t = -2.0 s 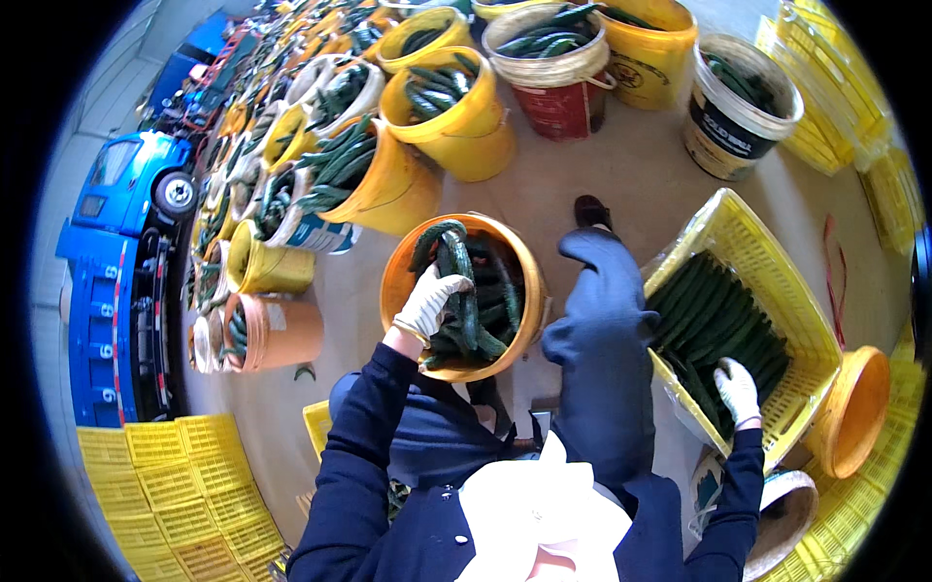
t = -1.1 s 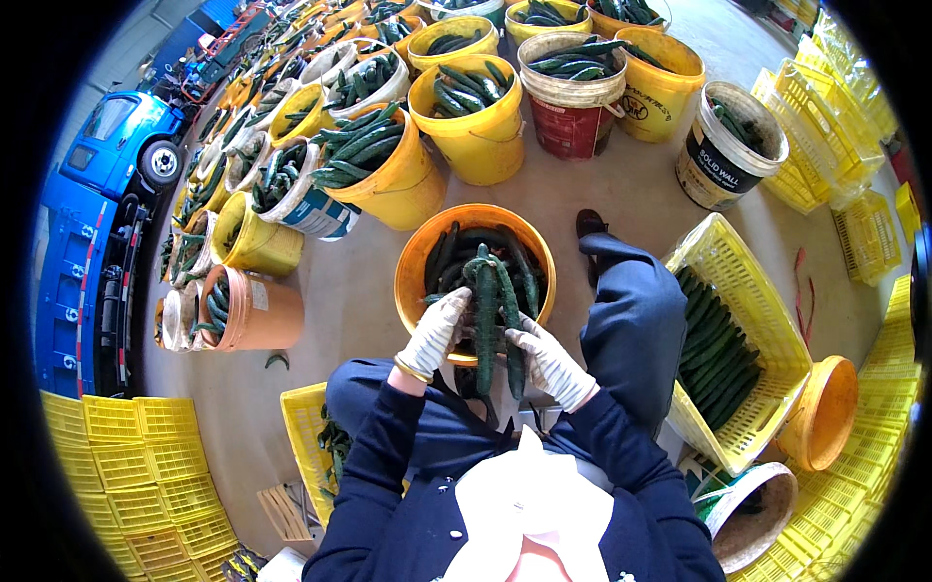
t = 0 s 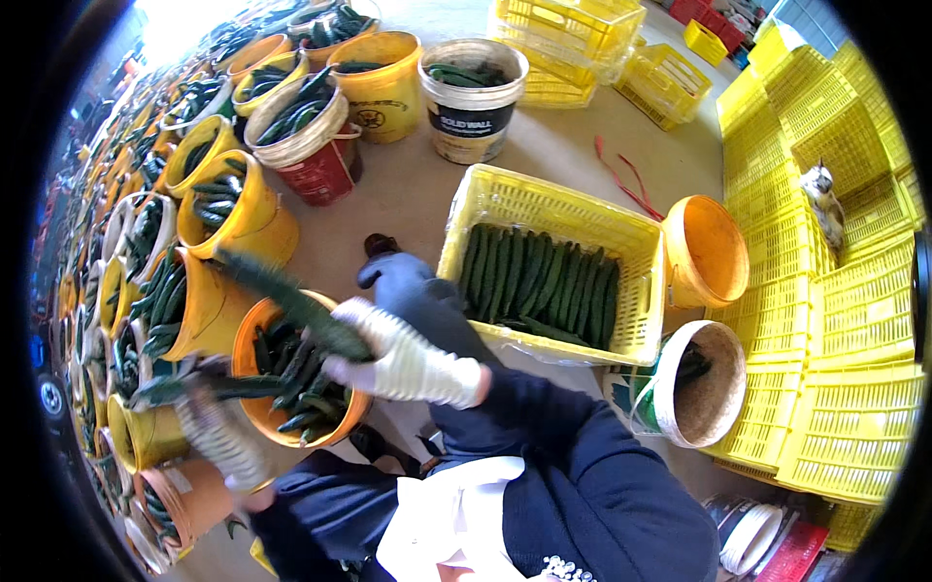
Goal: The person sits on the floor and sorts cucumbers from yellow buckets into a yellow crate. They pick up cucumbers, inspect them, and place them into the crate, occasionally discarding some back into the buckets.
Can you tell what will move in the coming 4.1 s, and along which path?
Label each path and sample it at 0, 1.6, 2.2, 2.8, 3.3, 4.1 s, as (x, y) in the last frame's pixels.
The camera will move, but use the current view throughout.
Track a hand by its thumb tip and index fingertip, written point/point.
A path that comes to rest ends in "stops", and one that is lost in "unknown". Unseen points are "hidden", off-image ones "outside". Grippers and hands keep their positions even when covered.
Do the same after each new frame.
long cucumber with blossom tip: hidden (327, 336) (267, 376) (278, 362) (530, 166) (464, 294)
pair of dark cucumbers: hidden (279, 333) (251, 365) (245, 361) (193, 535) hidden
left hand: (197, 378)/(200, 355) (310, 374)/(295, 329) (267, 387)/(270, 367) (263, 376)/(267, 361) (197, 536)/(180, 522) (218, 476)/(201, 449)
right hand: (330, 367)/(319, 336) (366, 227)/(352, 210) (286, 316)/(284, 305) (263, 348)/(265, 351) (546, 144)/(527, 144) (459, 269)/(475, 261)

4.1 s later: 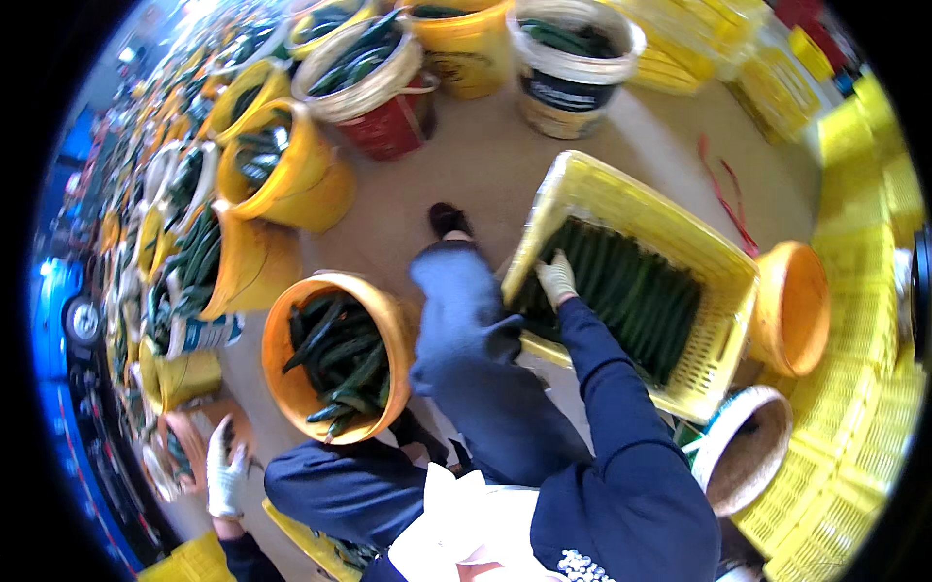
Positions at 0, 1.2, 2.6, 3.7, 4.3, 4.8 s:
straight green cucumber: hidden (385, 349) (365, 375) (567, 272) hidden hidden
left hand: (241, 447)/(228, 419) (355, 358)/(337, 332) (338, 413)/(328, 391) (298, 385)/(300, 364) (328, 333)/(309, 316) (344, 353)/(323, 321)
right hand: (536, 258)/(555, 251) (308, 241)/(291, 231) (304, 276)/(298, 269) (563, 264)/(578, 261) (570, 205)/(565, 196) (301, 291)/(302, 278)

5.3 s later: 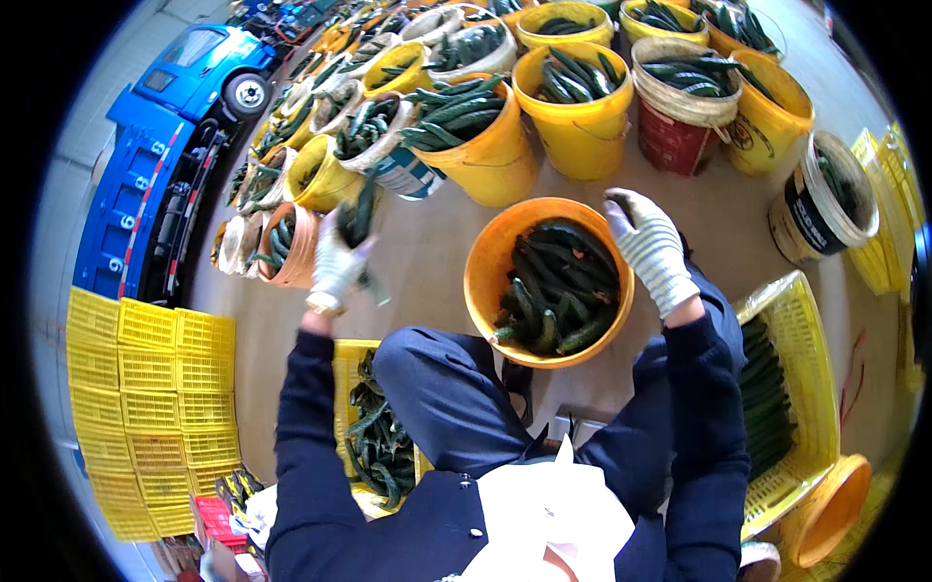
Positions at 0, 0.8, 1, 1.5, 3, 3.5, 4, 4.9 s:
pair of curved cucumbers: hidden (552, 289) (537, 269) (500, 215) hidden hidden hidden hidden
bunch of curved cucumbers: hidden hidden hidden hidden (532, 229) (461, 204) (349, 417) hidden
long slender cucumber: hidden hidden hidden hidden (618, 179) (509, 249) (355, 424) hidden
dark green cucumber: hidden hidden hidden hidden hidden hidden (571, 237) (549, 252)
left hand: (376, 237)/(349, 202) (527, 301)/(532, 295) (509, 270)/(521, 251) (500, 226)/(521, 217) (528, 256)/(534, 226) (491, 218)/(482, 197) (340, 389)/(322, 368) (544, 276)/(541, 241)
right hand: (612, 205)/(612, 196) (605, 214)/(606, 208) (610, 200)/(611, 190) (535, 263)/(529, 245) (601, 200)/(601, 201) (550, 217)/(540, 208) (599, 245)/(607, 240) (562, 218)/(558, 213)

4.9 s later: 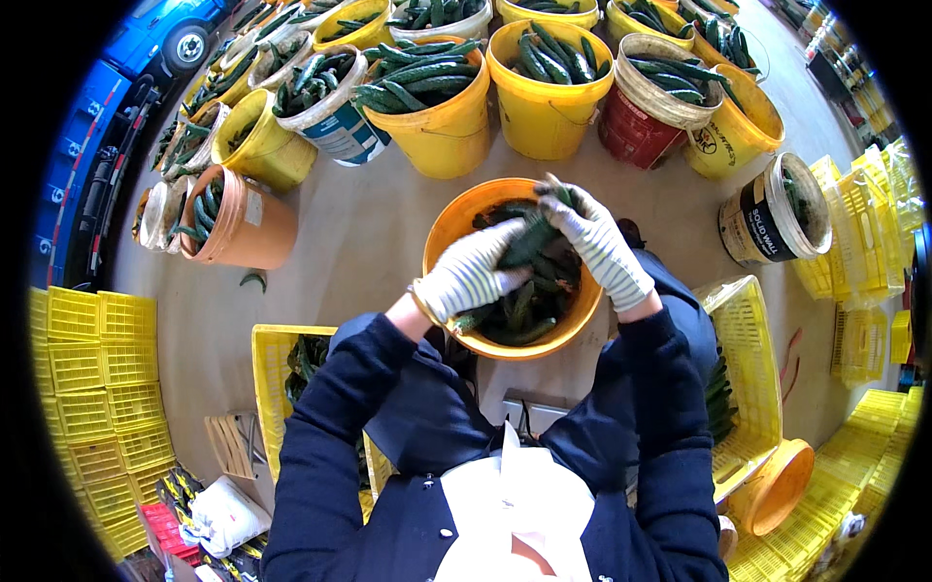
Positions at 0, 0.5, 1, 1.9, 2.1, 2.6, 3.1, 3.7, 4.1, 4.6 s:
dark green cucumber: (530, 239) (267, 392) hidden hidden hidden hidden hidden hidden hidden hidden
long green cucumber: hidden (480, 312) (513, 248) (819, 389) (757, 573) hidden hidden hidden hidden hidden
handful of slender cucumbers: hidden hidden hidden (513, 312) (539, 309) (411, 207) hidden hidden hidden hidden
bunch of thick cucumbers: hidden hidden hidden hidden hidden hidden (532, 236) (526, 238) (523, 245) (537, 261)
left hand: (523, 265)/(521, 226) (266, 382)/(255, 364) (392, 253)/(397, 241) (514, 343)/(520, 319) (523, 339)/(531, 323) (385, 208)/(395, 188) (265, 368)/(263, 355) (501, 281)/(533, 242) (508, 280)/(533, 250) (511, 270)/(532, 238)
right hand: (551, 205)/(542, 198) (495, 331)/(483, 304) (501, 276)/(492, 254) (843, 417)/(842, 397) (773, 557)/(777, 548) (711, 550)/(707, 551) (800, 440)/(799, 433) (642, 180)/(633, 164) (641, 191)/(634, 176) (641, 180)/(633, 167)

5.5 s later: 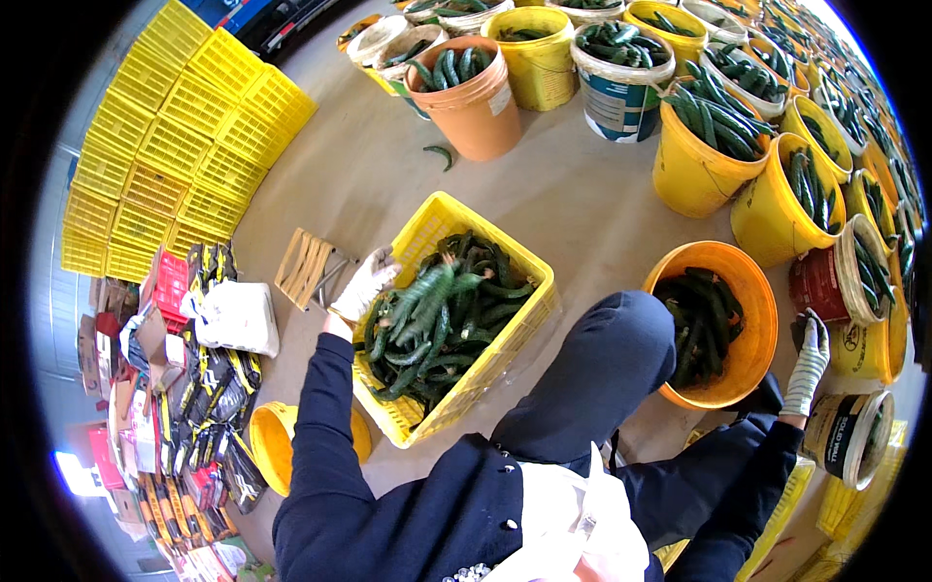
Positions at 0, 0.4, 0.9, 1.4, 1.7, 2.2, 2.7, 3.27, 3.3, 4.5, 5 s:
bunch of thick cucumbers: (430, 295) (465, 286) (468, 275) hidden hidden hidden hidden hidden hidden hidden hidden
long bright green cucumber: hidden hidden hidden hidden hidden (420, 312) (390, 335) (414, 336) (411, 338) (457, 272) (821, 471)
left hand: (405, 277)/(395, 255) (447, 336)/(420, 290) (460, 305)/(446, 277) (384, 341)/(368, 332) (411, 359)/(381, 332) (455, 337)/(445, 300) (382, 347)/(397, 342) (398, 355)/(398, 343) (394, 349)/(396, 338) (442, 335)/(438, 308) (726, 430)/(770, 420)
right hand: (812, 322)/(808, 310) (796, 318)/(794, 309) (788, 317)/(785, 307) (785, 323)/(784, 310) (780, 324)/(779, 309) (772, 327)/(770, 313) (766, 331)/(765, 317) (772, 341)/(771, 327) (770, 339)/(769, 326) (760, 336)/(759, 315) (795, 472)/(801, 454)

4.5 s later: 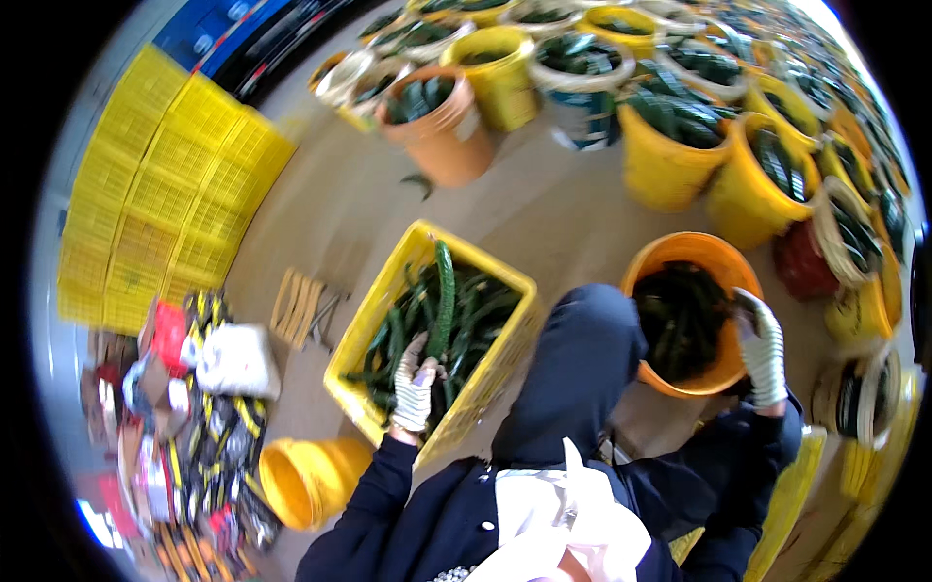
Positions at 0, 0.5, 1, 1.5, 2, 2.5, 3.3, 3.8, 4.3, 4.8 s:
long bright green cucumber: (443, 301) (830, 433) (740, 454) hidden hidden hidden hidden hidden hidden hidden
bunch of long cucumbers: hidden hidden hidden hidden (696, 304) (698, 306) (639, 230) hidden hidden hidden
tapered dark cucumber: hidden hidden hidden hidden hidden (677, 317) (640, 139) (463, 233) (608, 207) (659, 202)
left hand: (436, 362)/(429, 337) (718, 411)/(761, 394) (678, 329)/(698, 310) (667, 314)/(694, 287) (682, 327)/(697, 312) (681, 303)/(688, 294) (638, 173)/(630, 171) (451, 239)/(458, 246) (598, 202)/(608, 210) (654, 225)/(650, 206)
right hand: (743, 316)/(738, 296) (801, 440)/(804, 421) (733, 445)/(733, 454) (817, 423)/(820, 416) (845, 339)/(839, 324) (846, 333)/(841, 319) (754, 275)/(747, 265) (758, 276)/(750, 266) (749, 286)/(743, 275) (769, 281)/(759, 268)

